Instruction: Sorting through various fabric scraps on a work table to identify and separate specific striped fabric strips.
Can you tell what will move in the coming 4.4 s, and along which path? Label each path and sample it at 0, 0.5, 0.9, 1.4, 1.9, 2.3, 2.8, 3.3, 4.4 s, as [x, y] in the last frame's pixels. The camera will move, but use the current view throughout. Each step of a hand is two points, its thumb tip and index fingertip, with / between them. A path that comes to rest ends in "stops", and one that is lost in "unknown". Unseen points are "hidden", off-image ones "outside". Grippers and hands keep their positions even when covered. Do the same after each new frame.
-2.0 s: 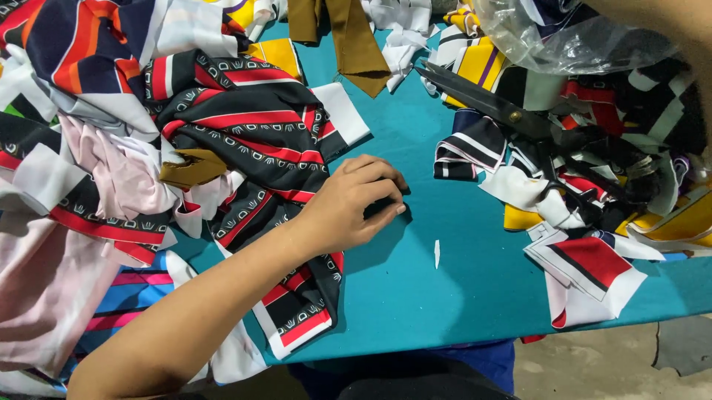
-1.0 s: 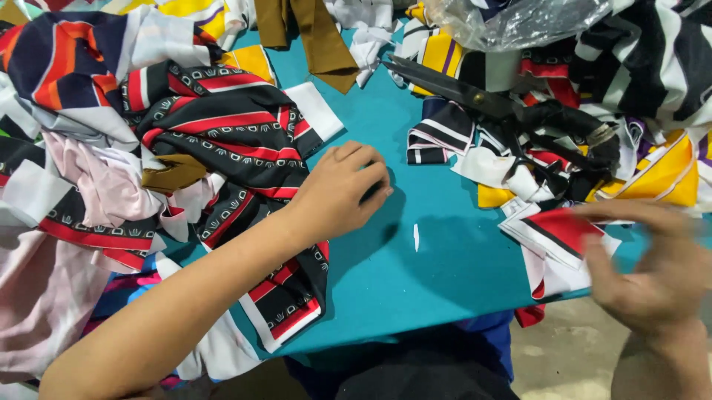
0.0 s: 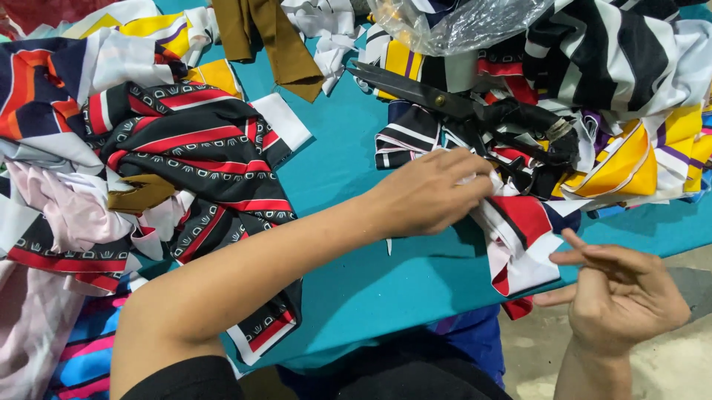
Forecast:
black fabric strip with white stripes: [407, 139] [407, 139] [407, 139] [387, 147] [384, 163] [387, 166] [359, 153] [359, 165] [350, 173]
red and white fabric bundle with white tie: [520, 222] [493, 187] [476, 207] [461, 218] stops
left hand: [474, 199]/[484, 188] [425, 198]/[421, 190] [394, 205]/[399, 196] [381, 176]/[378, 161] [379, 174]/[381, 163] [373, 177]/[377, 162] [327, 157]/[357, 124] [353, 178]/[355, 166] [265, 193]/[275, 193]
right hand: [585, 259]/[583, 243] [487, 215]/[488, 208] [494, 210]/[465, 189] [399, 125]/[387, 113] [432, 156]/[421, 127] [393, 131]/[420, 144] [382, 137]/[374, 136] [397, 127]/[375, 127] [433, 121]/[404, 114]

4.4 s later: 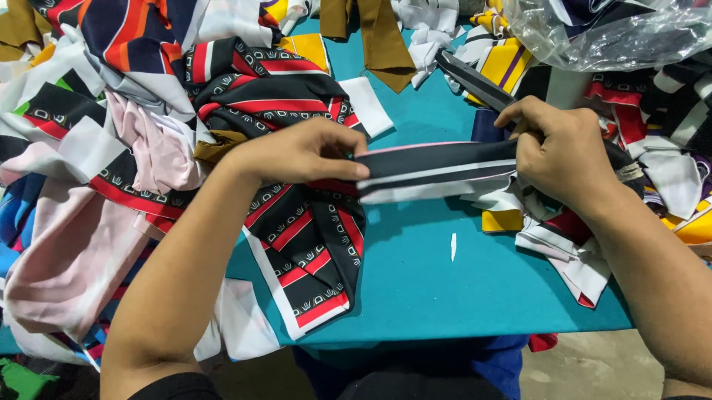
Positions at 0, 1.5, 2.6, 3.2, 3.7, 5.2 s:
black fabric strip with white stripes: [438, 170] [420, 152] [445, 171] [451, 182] [455, 180] [453, 131]
left hand: [362, 172]/[366, 175] [369, 133]/[369, 103] [432, 176]/[434, 170] [435, 187]/[439, 175] [431, 184]/[435, 178] [402, 149]/[400, 146]
right hand: [533, 135]/[501, 122] [488, 168]/[475, 130] [476, 176]/[452, 140] [468, 159]/[483, 142] [472, 182]/[508, 176] [536, 103]/[529, 91]

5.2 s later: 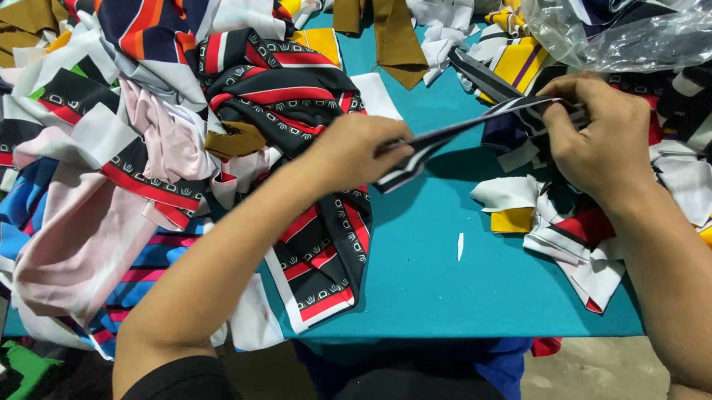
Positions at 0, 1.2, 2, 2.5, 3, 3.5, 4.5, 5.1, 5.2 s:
black fabric strip with white stripes: [462, 130] [468, 148] [453, 166] [399, 192] [424, 181] [423, 182] [417, 180] [439, 171] [439, 170]
left hand: [410, 146]/[409, 143] [380, 197]/[386, 181] [394, 213]/[393, 204] [376, 185]/[378, 176] [383, 203]/[392, 190] [373, 194]/[386, 192] [370, 190]/[381, 187] [389, 228]/[414, 225] [388, 225]/[412, 222]
right hand: [548, 104]/[542, 91] [537, 98]/[545, 88] [489, 119]/[490, 108] [403, 191]/[397, 177] [471, 139]/[496, 147] [471, 167]/[458, 142] [464, 152]/[461, 149] [473, 145]/[474, 137] [470, 146]/[473, 137]

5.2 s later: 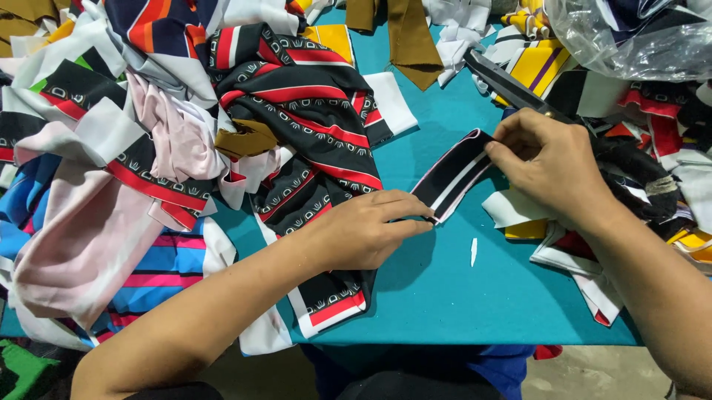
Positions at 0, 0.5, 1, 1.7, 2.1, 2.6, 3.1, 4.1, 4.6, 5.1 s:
black fabric strip with white stripes: [455, 176] [434, 194] [436, 201] [454, 201] [455, 182] [451, 190] [445, 194] [441, 197] [429, 198] [429, 198]
left hand: [402, 230]/[428, 228] [396, 218]/[413, 219] [398, 211]/[420, 205] [443, 171]/[457, 165] [469, 133]/[476, 133] [435, 169]/[447, 169] [420, 224]/[433, 204] [423, 221]/[426, 223] [437, 207]/[447, 154] [432, 197]/[438, 207]
right hand: [487, 151]/[490, 142] [448, 193]/[453, 185] [449, 187]/[445, 178] [488, 144]/[477, 140] [493, 154]/[497, 157] [490, 174]/[478, 176] [478, 186]/[474, 159] [454, 185]/[459, 169] [450, 190]/[444, 185] [449, 187]/[443, 181]

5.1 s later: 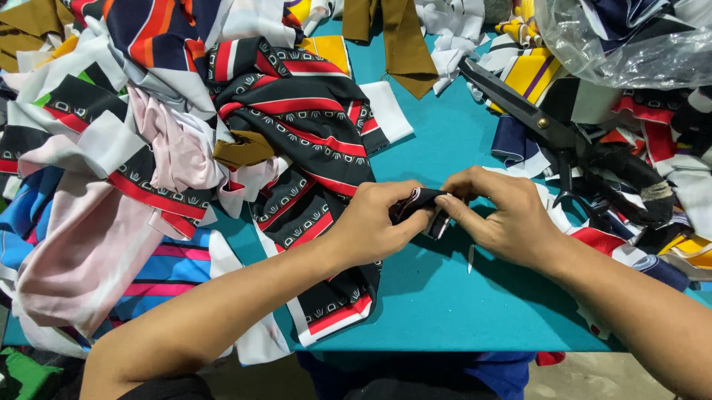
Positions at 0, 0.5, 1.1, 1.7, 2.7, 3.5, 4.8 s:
black fabric strip with white stripes: [424, 207] [440, 197] [444, 198] [452, 214] [453, 214] [430, 203] [436, 202]
left hand: [427, 206]/[432, 216] [432, 204]/[443, 186] [429, 200]/[434, 189] [430, 213]/[438, 200] [427, 218]/[440, 209] [431, 205]/[428, 203] [421, 196]/[432, 193]
right hand: [444, 196]/[437, 190] [445, 198]/[441, 189] [448, 204]/[441, 194] [445, 219]/[449, 216] [446, 219]/[433, 197] [437, 216]/[432, 211] [446, 208]/[431, 192]

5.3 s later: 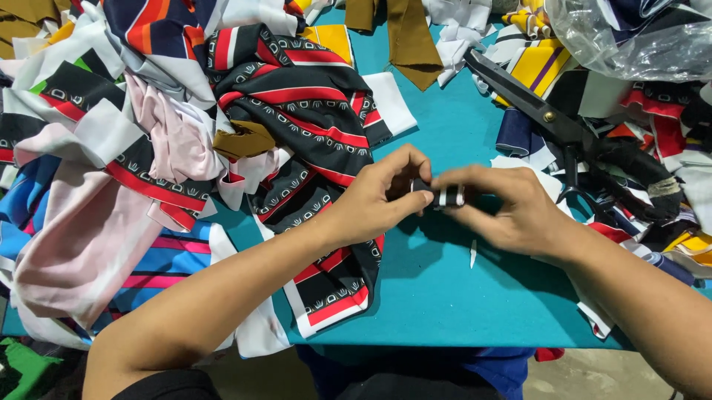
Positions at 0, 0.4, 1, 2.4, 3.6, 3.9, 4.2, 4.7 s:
red and white fabric bundle with white tie: [602, 232] [602, 232] [602, 232] [602, 232] [637, 246] [629, 246] [593, 244] [573, 234]
left hand: [425, 193]/[432, 181] [432, 197]/[437, 175] [426, 192]/[440, 166] [423, 195]/[438, 189] [532, 198]/[549, 185] [507, 203]/[515, 195] [483, 215]/[506, 199] [510, 221]/[513, 215]
right hand: [449, 201]/[429, 181] [447, 198]/[439, 180] [450, 199]/[442, 180] outside [602, 255]/[637, 291] [598, 271]/[618, 266] [594, 237]/[603, 260] [555, 232]/[555, 207]

